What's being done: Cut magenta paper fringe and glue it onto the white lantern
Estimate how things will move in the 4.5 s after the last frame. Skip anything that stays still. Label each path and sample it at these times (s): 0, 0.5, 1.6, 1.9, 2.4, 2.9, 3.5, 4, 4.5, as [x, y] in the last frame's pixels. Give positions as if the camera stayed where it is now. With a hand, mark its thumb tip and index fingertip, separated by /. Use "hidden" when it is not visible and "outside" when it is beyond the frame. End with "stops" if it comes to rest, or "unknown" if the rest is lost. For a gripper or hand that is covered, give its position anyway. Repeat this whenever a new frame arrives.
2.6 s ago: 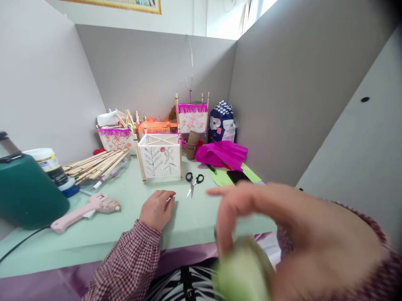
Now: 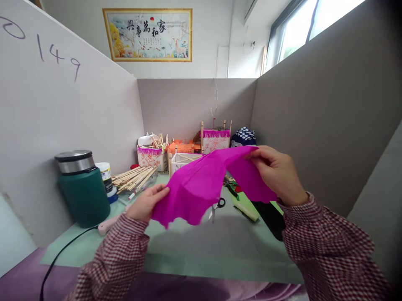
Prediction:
magenta paper sheet: [210, 178] [180, 254] [179, 236] [182, 242] [176, 215] [171, 221] [181, 221] [166, 217] [169, 221]
left hand: [175, 190]/[173, 191] [136, 221]/[139, 226] [131, 204]/[135, 202] [135, 199]/[137, 201] [140, 187]/[142, 187] [144, 236]/[154, 222] [173, 212]/[175, 207] [187, 250]/[190, 237] [133, 245]/[142, 235]
right hand: [254, 157]/[245, 158] [248, 252]/[236, 245] [228, 199]/[226, 201] [223, 208]/[219, 201] [206, 197]/[206, 198] [201, 203]/[200, 197] [208, 204]/[206, 202] [199, 198]/[201, 196] [212, 236]/[208, 236]

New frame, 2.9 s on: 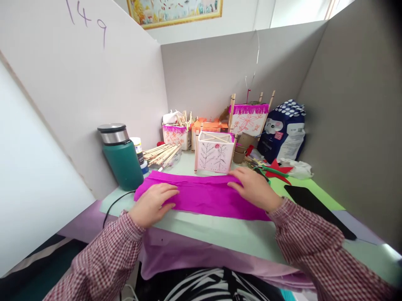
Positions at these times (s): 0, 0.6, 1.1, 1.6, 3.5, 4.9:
magenta paper sheet: [201, 195] [208, 197] [194, 191] [200, 194] [228, 227] hidden
pink hot glue gun: [157, 187] [157, 187] [157, 187] [157, 187] [157, 187] [125, 167]
left hand: [174, 203]/[182, 193] [200, 187]/[201, 183] [215, 222]/[217, 211] [165, 210]/[172, 203] [202, 240]/[213, 222] [113, 177]/[112, 178]
right hand: [230, 182]/[227, 176] [235, 183]/[233, 182] [226, 177]/[227, 175] [239, 214]/[234, 213] [285, 228]/[286, 237] unknown

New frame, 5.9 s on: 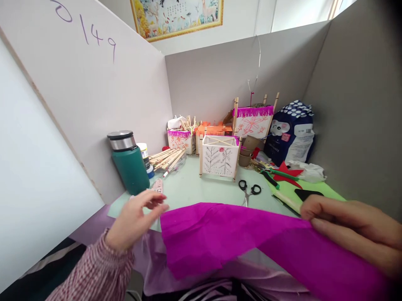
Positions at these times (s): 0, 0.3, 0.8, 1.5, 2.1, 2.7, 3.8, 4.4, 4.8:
magenta paper sheet: hidden [261, 212] [232, 159] [219, 202] [220, 207] stops
left hand: [169, 210]/[167, 202] [222, 222]/[222, 206] [183, 139]/[188, 137] [166, 209]/[183, 201] [215, 220]/[218, 204] [214, 222]/[216, 208] [215, 221]/[216, 207] [217, 216]/[209, 196] [195, 208]/[187, 192]

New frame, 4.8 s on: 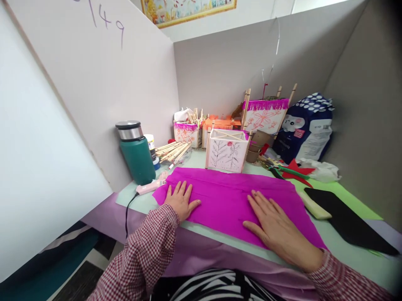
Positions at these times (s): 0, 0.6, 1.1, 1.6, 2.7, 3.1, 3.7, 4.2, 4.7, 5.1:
left hand: [200, 201]/[192, 185] [205, 224]/[212, 215] [205, 199]/[203, 201] [235, 222]/[236, 213] [256, 250]/[259, 225] [253, 249]/[259, 225] [254, 249]/[260, 226] [252, 254]/[252, 221] [206, 226]/[209, 201] [164, 187]/[160, 184]
right hand: [246, 223]/[247, 197] [275, 251]/[264, 231] [277, 220]/[278, 224] [274, 221]/[277, 226] [320, 225]/[327, 227] [248, 251]/[254, 218] [270, 256]/[285, 233] [249, 255]/[253, 222] stops

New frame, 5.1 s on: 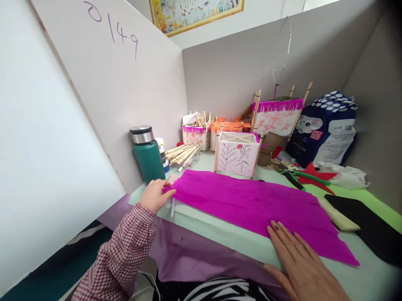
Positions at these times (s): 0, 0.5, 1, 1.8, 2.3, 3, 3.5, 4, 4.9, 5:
left hand: [174, 189]/[170, 186] [174, 190]/[171, 190] [175, 196]/[171, 194] [222, 241]/[221, 213] [194, 219]/[193, 201] [261, 235]/[262, 223] [258, 224]/[252, 218] [257, 220]/[253, 220] [290, 262]/[290, 238] [298, 282]/[296, 246]
right hand: [264, 266]/[267, 229] [271, 271]/[269, 232] [272, 271]/[270, 233] [272, 271]/[269, 233] [272, 272]/[269, 233] [292, 261]/[285, 225] [298, 231]/[305, 234] [298, 233]/[310, 245] [296, 241]/[313, 248] [297, 240]/[312, 247]

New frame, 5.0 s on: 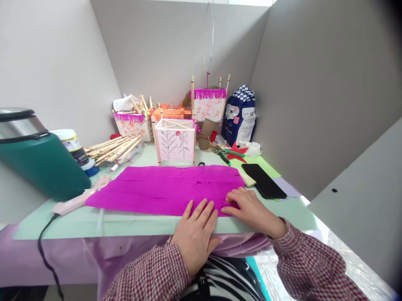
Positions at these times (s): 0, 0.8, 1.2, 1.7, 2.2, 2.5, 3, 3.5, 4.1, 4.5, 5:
left hand: [221, 239]/[221, 211] [218, 237]/[216, 212] [220, 241]/[217, 212] [217, 243]/[213, 210] [188, 238]/[183, 207] [172, 237]/[166, 206] [149, 233]/[140, 205] [120, 223]/[118, 207] [105, 210]/[117, 208] [87, 204]/[96, 203] [82, 197]/[87, 195]
right hand: [222, 206]/[231, 207] [213, 239]/[218, 207] [221, 239]/[232, 210] [210, 242]/[214, 211] [211, 244]/[213, 212] [212, 245]/[214, 212] [213, 247]/[215, 213] [212, 246]/[215, 212] stops

